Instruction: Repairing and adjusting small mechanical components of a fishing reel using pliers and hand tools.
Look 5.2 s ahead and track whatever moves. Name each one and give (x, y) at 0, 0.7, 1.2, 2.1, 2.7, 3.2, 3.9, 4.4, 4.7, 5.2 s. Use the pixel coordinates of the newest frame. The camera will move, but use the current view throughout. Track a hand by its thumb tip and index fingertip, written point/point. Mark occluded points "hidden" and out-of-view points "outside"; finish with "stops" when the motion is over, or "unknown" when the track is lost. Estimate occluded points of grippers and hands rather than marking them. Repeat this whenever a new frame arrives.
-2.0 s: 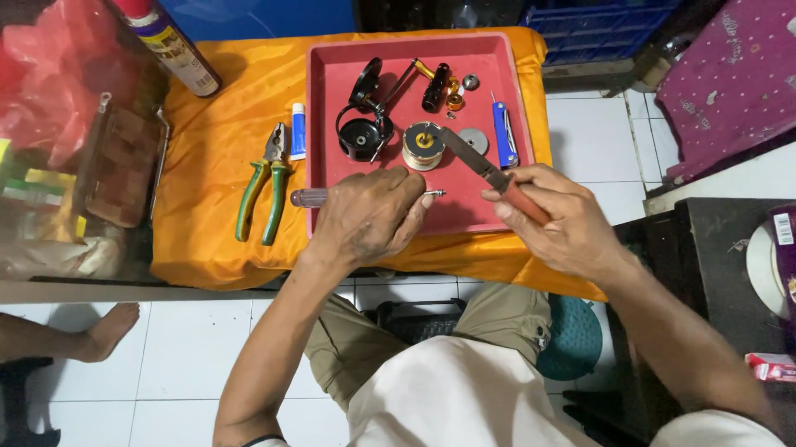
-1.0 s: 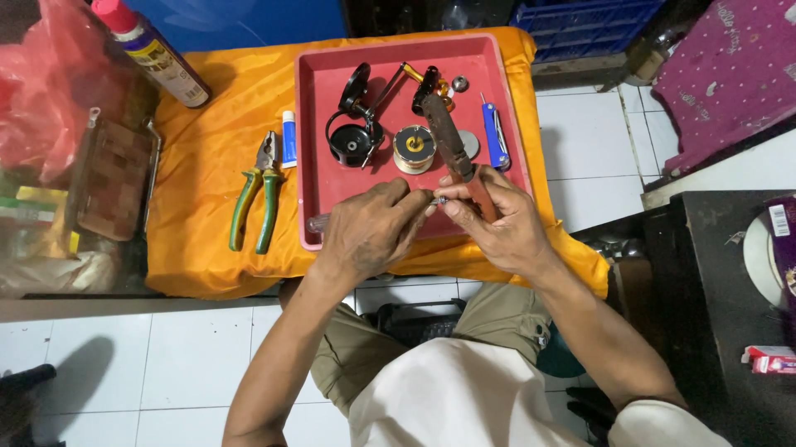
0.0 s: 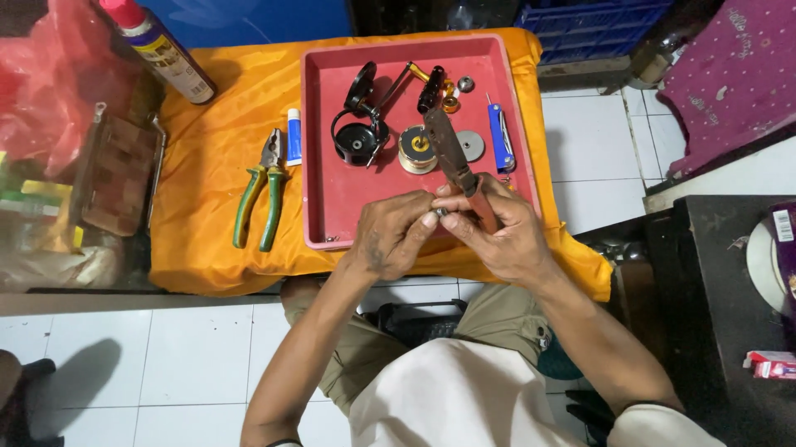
rusty red-handled pliers: (468, 183) (443, 184) (438, 187) (434, 194) (456, 189) (438, 192) (439, 144) (446, 139) (445, 134) (443, 126)
clear-handled screwdriver with small metal ring on its tip: (438, 214) (421, 209) (423, 210) (411, 217) (406, 209) (418, 226) (435, 207) (435, 199) (439, 193) (440, 189)
left hand: (433, 211)/(426, 233) (413, 213)/(437, 221) (421, 208)/(451, 215) (406, 220)/(432, 232) (400, 211)/(397, 227) (418, 229)/(450, 216) (434, 211)/(456, 209) (431, 200)/(454, 215) (442, 195)/(443, 215) (438, 181)/(446, 205)
right hand: (443, 218)/(440, 202) (424, 217)/(422, 197) (425, 213)/(423, 202) (421, 220)/(417, 209) (443, 222)/(441, 207) (423, 228)/(418, 216) (436, 202)/(428, 194) (440, 199)/(433, 187) (439, 188)/(432, 179) (441, 187)/(435, 176)

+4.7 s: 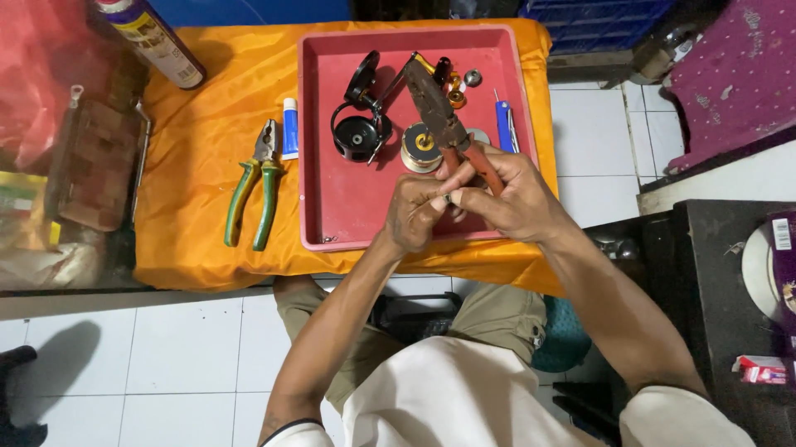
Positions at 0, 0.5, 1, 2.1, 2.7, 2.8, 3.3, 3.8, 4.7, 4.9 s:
rusty red-handled pliers: (456, 137) (454, 127) (467, 116) (465, 101) (464, 98) (461, 95) (480, 94) (495, 89) stops
clear-handled screwdriver with small metal ring on its tip: (448, 199) (448, 195) (456, 179) (450, 162) (457, 159) (454, 157) (463, 151) (463, 176) (457, 206) (456, 206)
left hand: (452, 203)/(451, 222) (449, 189)/(455, 212) (449, 184)/(466, 208) (450, 160)/(447, 194) (452, 161)/(446, 189) (450, 160)/(444, 188) (459, 154)/(491, 131) (467, 164)/(488, 167) (477, 175)/(482, 155) (475, 176)/(478, 157)
right hand: (448, 194)/(440, 184) (449, 192)/(443, 181) (464, 175)/(456, 169) (454, 164)/(448, 151) (463, 158)/(459, 149) (460, 155)/(455, 148) (468, 148)/(463, 138) (471, 150)/(465, 134) stops

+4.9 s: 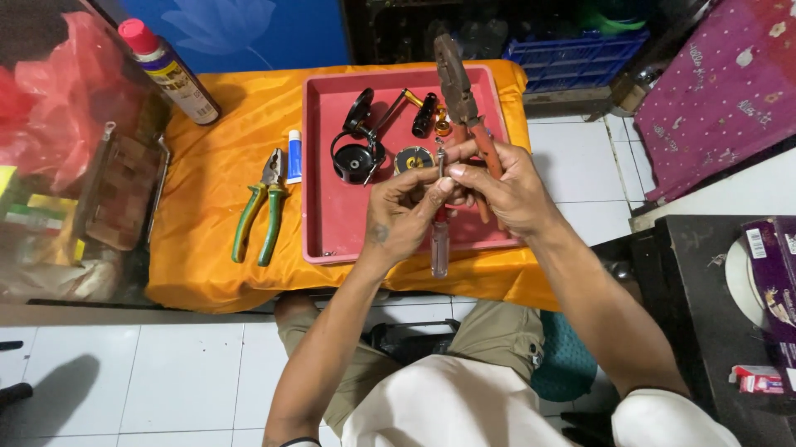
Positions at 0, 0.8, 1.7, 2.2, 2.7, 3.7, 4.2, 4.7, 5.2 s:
rusty red-handled pliers: (468, 115) (477, 131) (454, 196) (454, 200) (453, 203) (463, 209) (474, 197) (482, 187) (486, 183)
clear-handled screwdriver with small metal ring on its tip: (440, 212) (437, 213) (420, 197) (419, 206) (404, 212) (412, 226) (404, 192) (413, 181) (413, 180)
left hand: (455, 184)/(457, 169) (448, 183)/(445, 169) (404, 145)/(393, 119) (366, 151)/(392, 188) (361, 159)/(375, 197) (355, 163)/(376, 199) (393, 168)/(404, 157) (421, 173)/(419, 165) (423, 172)/(422, 162)
right hand: (449, 167)/(443, 155) (458, 175)/(450, 161) (427, 243)/(442, 216) (433, 231)/(444, 212) (451, 220)/(450, 221) (477, 228)/(477, 238) (495, 222)/(488, 219) (505, 215)/(494, 208) (509, 209)/(501, 202)

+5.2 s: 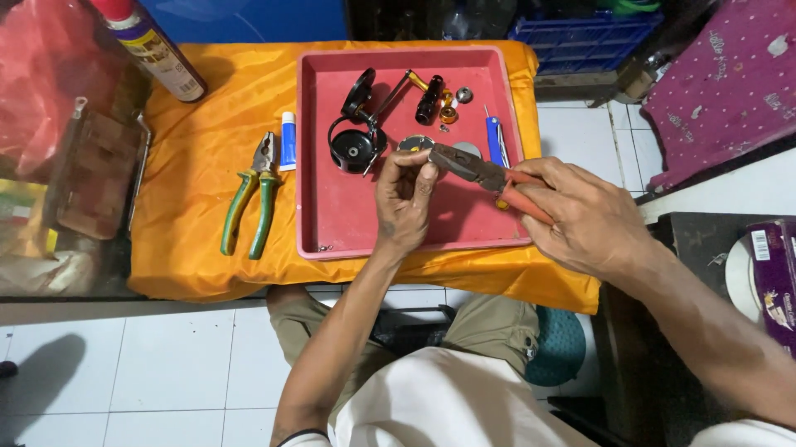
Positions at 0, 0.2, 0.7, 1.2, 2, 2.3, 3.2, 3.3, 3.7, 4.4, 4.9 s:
rusty red-handled pliers: (500, 181) (502, 182) (510, 185) (503, 191) (525, 199) (518, 198) (516, 214) (510, 229) (516, 209) (462, 193) (462, 193)
clear-handled screwdriver with small metal ring on its tip: (420, 174) (420, 174) hidden hidden hidden hidden hidden (392, 190) (403, 191) (422, 194) (423, 196)
left hand: (431, 166)/(431, 154) (434, 167)/(434, 152) (454, 151)/(466, 176) (454, 158)/(431, 190) (486, 173)/(475, 194) (471, 162)/(459, 200) (469, 174)/(447, 208) (464, 189)/(442, 218) (441, 170)/(442, 195) (381, 135)/(392, 125) (390, 149)/(390, 135)
right hand: (524, 211)/(516, 202) (522, 211)/(523, 200) (521, 208)/(516, 190) (511, 204)/(524, 200) (538, 222)/(542, 219) (530, 227)/(533, 216) (531, 224)/(527, 232) (518, 250)/(519, 238) (518, 220)/(521, 224) (434, 242)/(445, 212) (444, 235)/(445, 219)

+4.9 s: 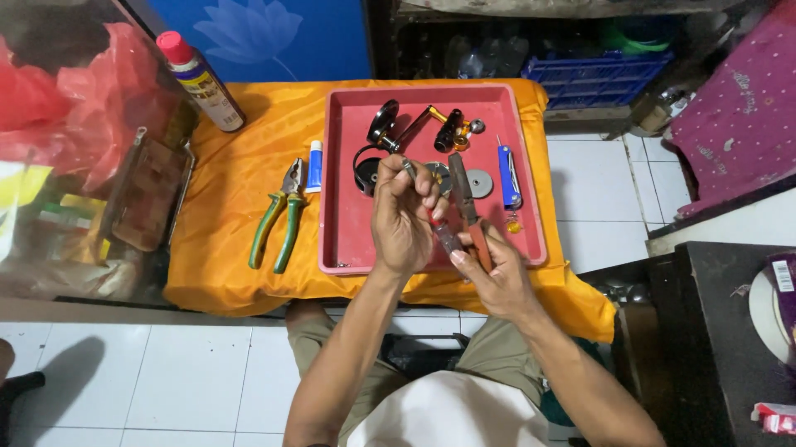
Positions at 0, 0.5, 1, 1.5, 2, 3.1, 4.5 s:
rusty red-handled pliers: (471, 217) (472, 220) (472, 232) (501, 219) (512, 219) (506, 220) (507, 232)
clear-handled screwdriver with small metal ring on its tip: (434, 219) (430, 216) (426, 213) (432, 233) (439, 231) (455, 249) (458, 251)
left hand: (405, 175)/(405, 163) (391, 169)/(419, 174) (395, 172)/(411, 223) (414, 181)/(423, 219) (429, 189)/(441, 212) (422, 183)/(431, 228) (426, 183)/(437, 224)
right hand: (455, 256)/(455, 242) (452, 260)/(456, 243) (451, 259)/(460, 250) (521, 241)/(523, 232) (539, 246)/(540, 212) (526, 251)/(522, 228) (514, 256)/(505, 260)

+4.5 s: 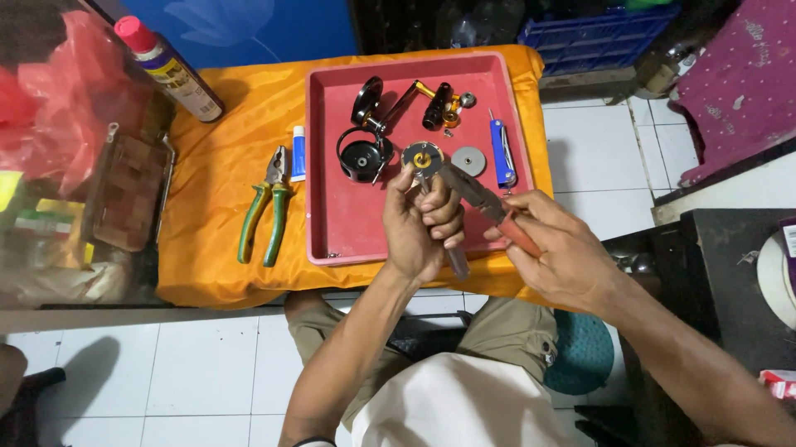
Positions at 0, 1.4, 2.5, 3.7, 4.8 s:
rusty red-handled pliers: (496, 212) (495, 202) (509, 196) (506, 204) (471, 231)
clear-handled screwdriver with small metal ring on its tip: (445, 236) (437, 185) (443, 177) hidden hidden
left hand: (408, 165)/(422, 208) (434, 191)/(448, 210) (440, 182)/(450, 172) (442, 174)/(463, 177) (467, 248)/(427, 188)
right hand: (505, 237)/(496, 242) (479, 229)/(469, 217) (513, 221)/(512, 213) (513, 216)/(524, 222) (485, 249)/(483, 215)

